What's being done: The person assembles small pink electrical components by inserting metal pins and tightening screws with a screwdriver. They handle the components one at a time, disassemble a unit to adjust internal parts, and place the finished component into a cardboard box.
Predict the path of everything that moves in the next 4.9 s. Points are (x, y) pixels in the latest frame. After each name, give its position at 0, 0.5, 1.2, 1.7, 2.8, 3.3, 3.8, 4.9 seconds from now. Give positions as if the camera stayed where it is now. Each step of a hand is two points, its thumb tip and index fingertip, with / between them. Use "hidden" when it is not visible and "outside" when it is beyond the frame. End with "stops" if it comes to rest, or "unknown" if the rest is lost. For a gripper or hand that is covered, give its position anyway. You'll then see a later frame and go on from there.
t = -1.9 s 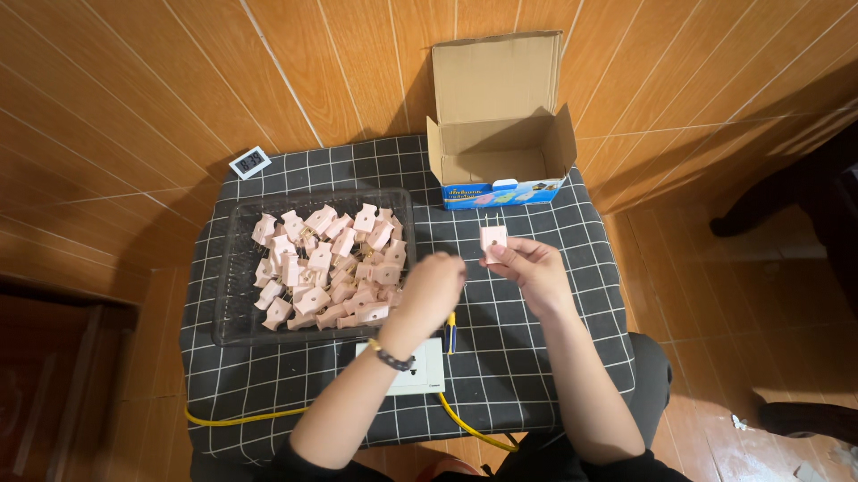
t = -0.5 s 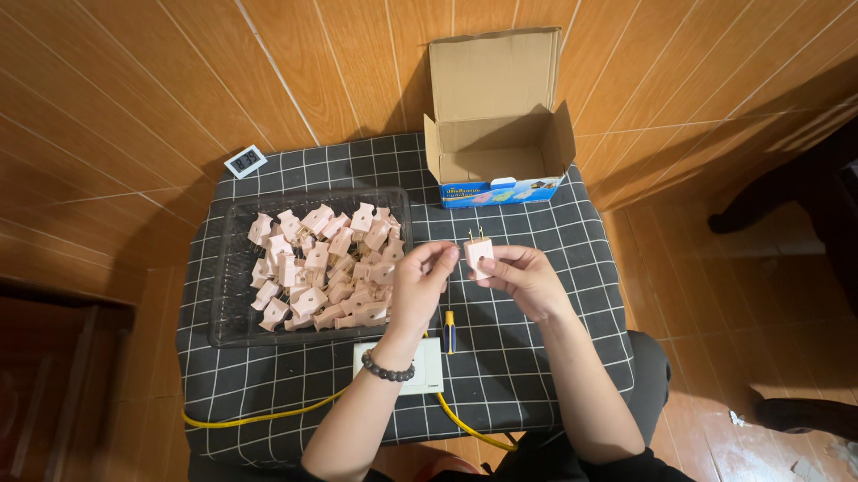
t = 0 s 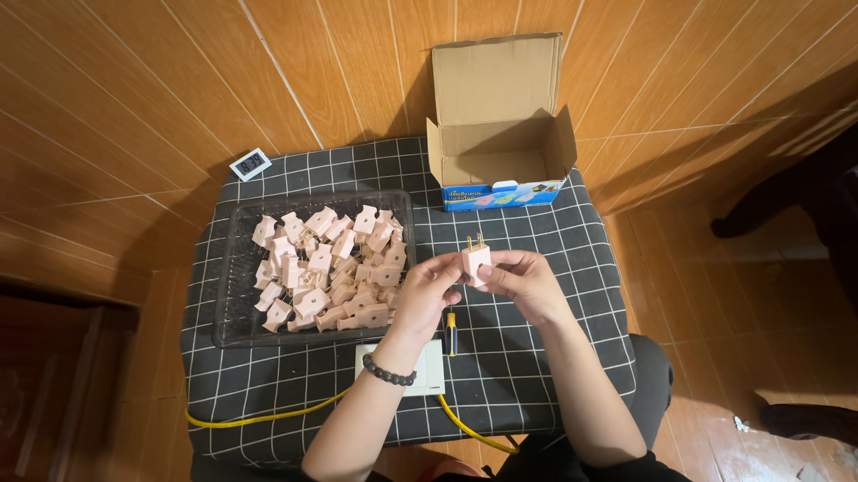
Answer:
pink two-pin plug: (476, 264) (476, 263) (480, 254) (492, 248) (481, 253) stops
yellow and blue screwdriver: (450, 323) (450, 323) (450, 323) hidden (436, 305) stops
left hand: (462, 263)/(470, 255) (468, 269)/(469, 260) (465, 261)/(467, 257) (463, 329)/(462, 311) (441, 312)/(435, 303) (448, 308)/(438, 305) (444, 304)/(433, 301) (433, 314)/(442, 303)

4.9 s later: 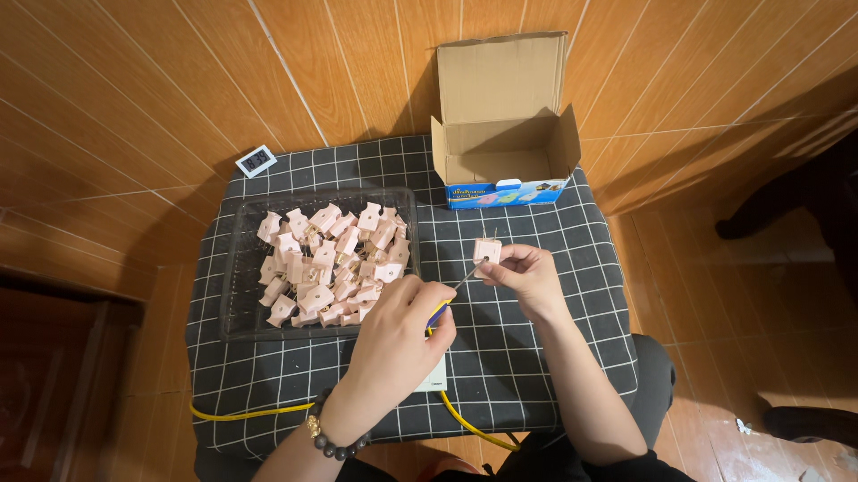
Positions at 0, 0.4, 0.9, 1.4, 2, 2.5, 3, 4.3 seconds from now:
yellow and blue screwdriver: (442, 305) (450, 297) (464, 280) (458, 285) hidden hidden hidden hidden
left hand: (440, 310)/(449, 299) (471, 305)/(446, 289) (450, 299)/(459, 299) (446, 302)/(479, 267) (455, 320)/(489, 287) (433, 293)/(461, 240) (486, 281)/(458, 226) (497, 291)/(468, 238)

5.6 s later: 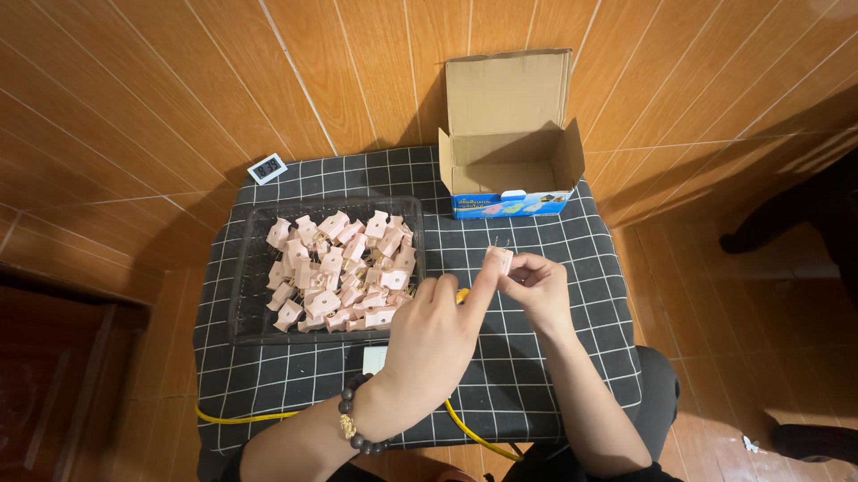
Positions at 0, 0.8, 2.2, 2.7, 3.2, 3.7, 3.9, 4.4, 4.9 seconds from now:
pink two-pin plug: (500, 261) (493, 265) (497, 259) (497, 257) (491, 259) (505, 221) (495, 159) (467, 159) (464, 175)
yellow and blue screwdriver: (461, 295) hidden hidden (457, 286) (462, 281) (435, 405) (437, 416) stops
left hand: (455, 295)/(494, 253) (445, 303)/(476, 250) (449, 315)/(469, 284) (458, 292)/(456, 285) (444, 308)/(453, 295) (444, 408)/(446, 396) (442, 420)/(444, 409) (443, 415)/(441, 403) (443, 415)/(442, 402)
right hand: (494, 276)/(497, 269) (486, 280)/(490, 275) (489, 272)/(497, 265) (486, 272)/(502, 262) (480, 273)/(491, 262) (509, 221)/(506, 213) (498, 170)/(500, 151) (470, 164)/(474, 162) (476, 179)/(475, 181)

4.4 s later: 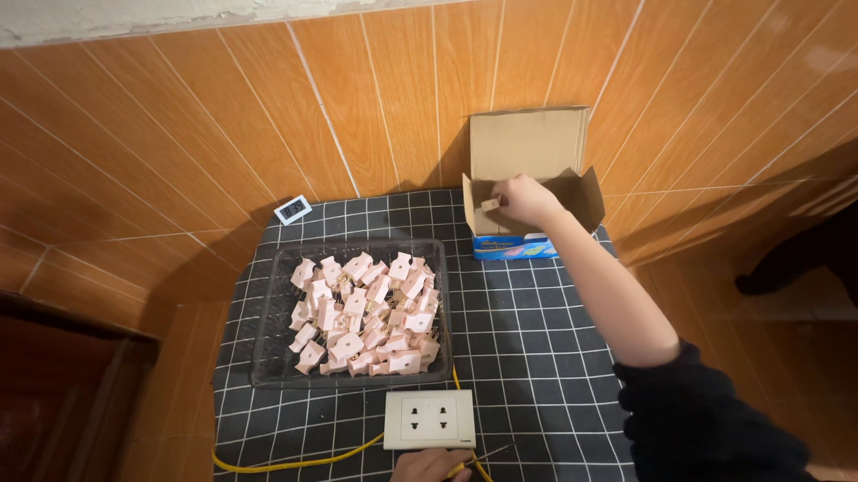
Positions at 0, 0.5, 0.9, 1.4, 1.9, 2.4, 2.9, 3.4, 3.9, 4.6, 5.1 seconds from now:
pink two-pin plug: (492, 204) (488, 218) (486, 218) (487, 258) stops
yellow and blue screwdriver: (468, 463) (466, 464) (467, 462) (471, 463) (468, 465) (468, 467) (467, 470) (447, 461) (449, 390) (474, 398) (457, 388)
open blue cardboard box: (531, 206) (531, 206) (531, 206) (531, 206) (536, 236) (540, 246) stops
pink two-pin plug: hidden hidden hidden hidden hidden hidden (415, 321) (452, 320) (515, 341) (534, 348) (534, 339)
left hand: (472, 468)/(470, 454) (472, 467)/(470, 453) (473, 467)/(469, 452) (477, 468)/(473, 453) (474, 469)/(474, 456) (473, 471)/(472, 456) (473, 473)/(471, 459) (454, 468)/(462, 450) (438, 396)/(466, 372) (483, 408)/(481, 390) (465, 405)/(451, 391)
right hand: (493, 208)/(496, 206) (498, 222)/(496, 223) (498, 216)/(489, 219) (492, 213)/(511, 230) (530, 286)/(521, 275) (518, 295)/(516, 262) (412, 338)/(410, 309) (441, 336)/(444, 319) (530, 333)/(495, 316) (545, 342)/(509, 321) (554, 341)/(519, 320)

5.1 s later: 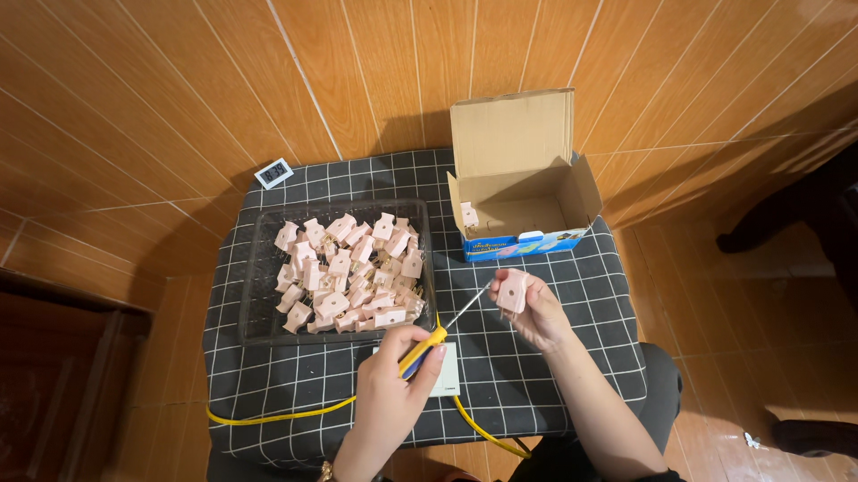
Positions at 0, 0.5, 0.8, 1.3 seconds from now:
yellow and blue screwdriver: (434, 337) (453, 346) (464, 344) (462, 340)
left hand: (441, 352)/(429, 340) (452, 361)/(454, 337) (457, 363)/(466, 342) (430, 357)/(465, 340)

